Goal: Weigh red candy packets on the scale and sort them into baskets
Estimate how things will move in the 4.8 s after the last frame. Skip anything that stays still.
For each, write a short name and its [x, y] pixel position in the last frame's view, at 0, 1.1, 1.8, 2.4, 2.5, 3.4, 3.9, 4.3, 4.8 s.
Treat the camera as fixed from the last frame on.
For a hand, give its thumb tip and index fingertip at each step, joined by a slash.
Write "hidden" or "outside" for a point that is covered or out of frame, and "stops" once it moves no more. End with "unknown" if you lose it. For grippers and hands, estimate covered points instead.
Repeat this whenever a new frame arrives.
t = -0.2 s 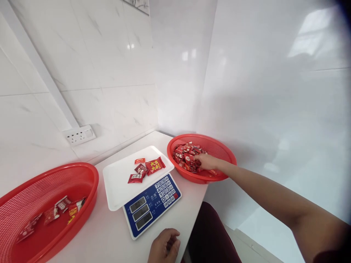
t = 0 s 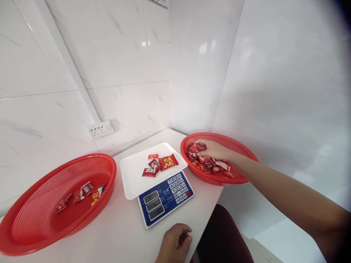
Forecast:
red and white candy packet: hidden [161, 176] [161, 176] [161, 176] [161, 176] [165, 174] [176, 204] [188, 236] [188, 236]
red candy packet with black and white print: hidden [179, 196] [186, 224] [184, 224] [185, 220] [184, 220] [187, 227] [190, 233] [193, 232]
left hand: [190, 237]/[192, 233] [190, 235]/[190, 226] [191, 233]/[186, 216] [187, 230]/[185, 217] [180, 227]/[175, 212] [170, 182]/[171, 182] [196, 238]/[198, 233] [191, 242]/[190, 224] [198, 249]/[192, 221]
right hand: [200, 153]/[194, 147] [177, 201]/[172, 196] [187, 229]/[184, 225] [186, 222]/[179, 217] [186, 219]/[180, 215] [186, 217]/[180, 214] [195, 231]/[177, 217] [190, 236]/[173, 215] [192, 232]/[180, 229]

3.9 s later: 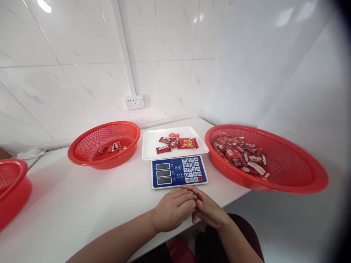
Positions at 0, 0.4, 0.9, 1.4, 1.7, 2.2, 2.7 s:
red and white candy packet: [184, 177] [187, 206] [188, 206] [187, 202] [185, 200] [184, 197] [184, 202]
left hand: [195, 209]/[198, 207] [188, 210]/[193, 194] [194, 217]/[196, 195] [190, 208]/[194, 191] [189, 206]/[195, 190] [187, 202]/[190, 184] [127, 155]/[123, 145]
right hand: [196, 203]/[181, 187] [190, 205]/[178, 185] [193, 203]/[182, 198] [192, 198]/[180, 196] [190, 197]/[179, 196] [191, 200]/[179, 193] [192, 203]/[179, 194]

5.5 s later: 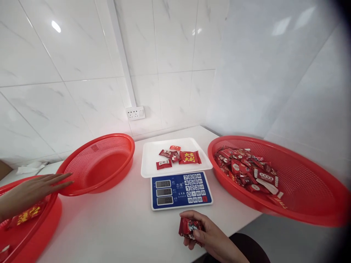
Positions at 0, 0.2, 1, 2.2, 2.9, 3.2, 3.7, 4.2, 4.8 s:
large red packet with yellow characters: [190, 158] [190, 158] [190, 158] [190, 158] [190, 158] [190, 158] [190, 158] [191, 153] [95, 177]
red candy packet with white label: [164, 164] [164, 164] [140, 150] [117, 170] [117, 170] [117, 170] hidden hidden hidden
small orange-red candy packet: [175, 148] [175, 148] [175, 148] [175, 148] [179, 148] [170, 148] [148, 156] [121, 166] [121, 166]
red and white candy packet: [185, 226] [184, 225] [187, 225] [186, 223] [188, 220] stops
right hand: [195, 232]/[181, 216] [194, 231]/[180, 215] [197, 231]/[183, 214] [195, 227]/[182, 212] [198, 226]/[186, 210] [199, 227]/[187, 211] [197, 227]/[185, 211] stops

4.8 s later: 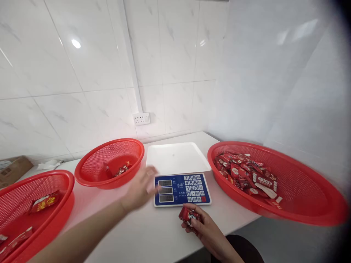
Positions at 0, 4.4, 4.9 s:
red candy packet with black and white print: [191, 218] [172, 153] [172, 153]
left hand: [157, 185]/[157, 172] outside outside

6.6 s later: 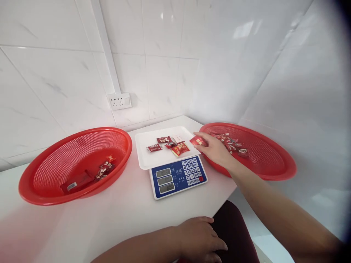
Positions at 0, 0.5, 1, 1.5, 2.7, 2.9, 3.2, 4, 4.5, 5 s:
bright red candy packet: [197, 141] [188, 204] [188, 201] [200, 198] hidden hidden hidden hidden hidden hidden
small red and yellow candy packet: hidden hidden hidden hidden hidden [223, 140] [190, 140] [162, 147] stops
left hand: outside/[226, 249] outside/[226, 251] outside/[223, 251] outside/[223, 249] [219, 252]/[221, 247] [219, 252]/[222, 247] [216, 254]/[222, 247] outside/[225, 252] [227, 262]/[227, 253] outside/[227, 251]
right hand: [196, 144]/[193, 133] [182, 202]/[182, 203] [184, 196]/[181, 196] [198, 193]/[192, 187] unknown

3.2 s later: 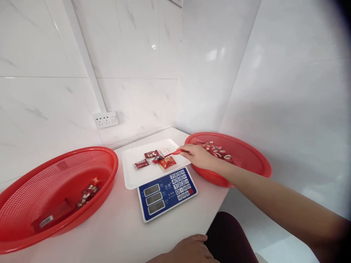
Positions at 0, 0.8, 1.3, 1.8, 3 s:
small red and yellow candy packet: [175, 153] [149, 163] stops
right hand: [181, 151]/[177, 153] [180, 215]/[184, 224] [182, 214]/[184, 223] [182, 210]/[186, 220] [183, 215]/[184, 222]

